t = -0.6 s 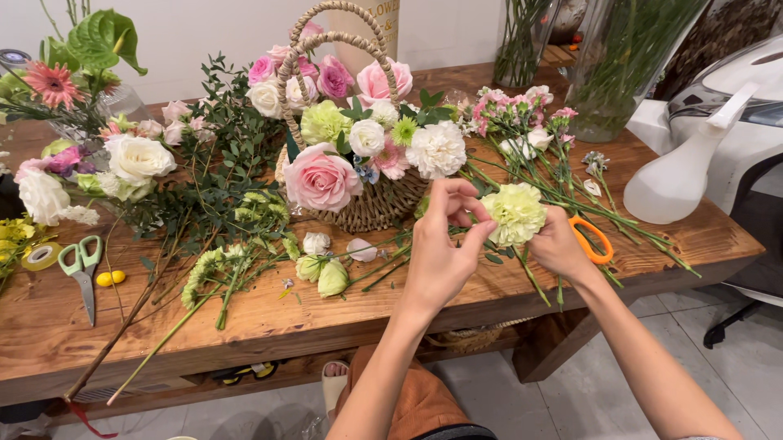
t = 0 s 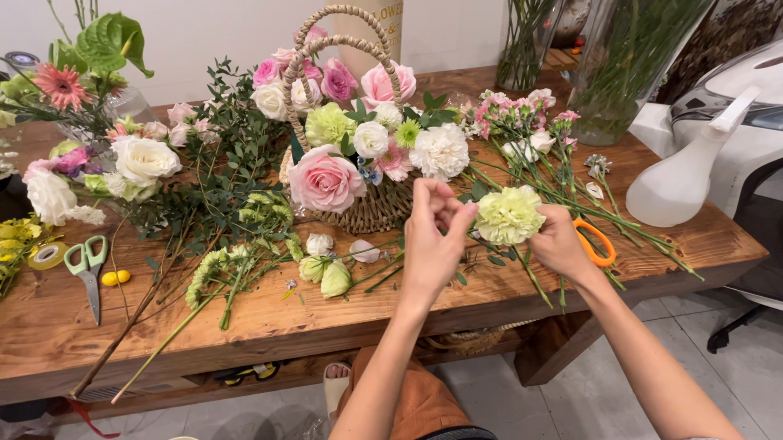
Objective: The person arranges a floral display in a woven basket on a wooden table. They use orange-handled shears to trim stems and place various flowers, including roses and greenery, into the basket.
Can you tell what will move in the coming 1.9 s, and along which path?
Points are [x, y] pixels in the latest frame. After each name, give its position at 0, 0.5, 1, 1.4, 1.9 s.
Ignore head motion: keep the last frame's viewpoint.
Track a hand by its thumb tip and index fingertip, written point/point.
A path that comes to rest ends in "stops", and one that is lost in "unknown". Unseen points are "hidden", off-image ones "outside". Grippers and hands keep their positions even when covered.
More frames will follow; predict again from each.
left hand: [467, 207]/[454, 194] [436, 198]/[431, 190] [493, 218]/[489, 193] [481, 203]/[477, 176] [481, 237]/[461, 210]
right hand: [506, 225]/[506, 223] [504, 227]/[502, 222] [496, 229]/[494, 221] [495, 228]/[493, 221] [500, 217]/[500, 204]

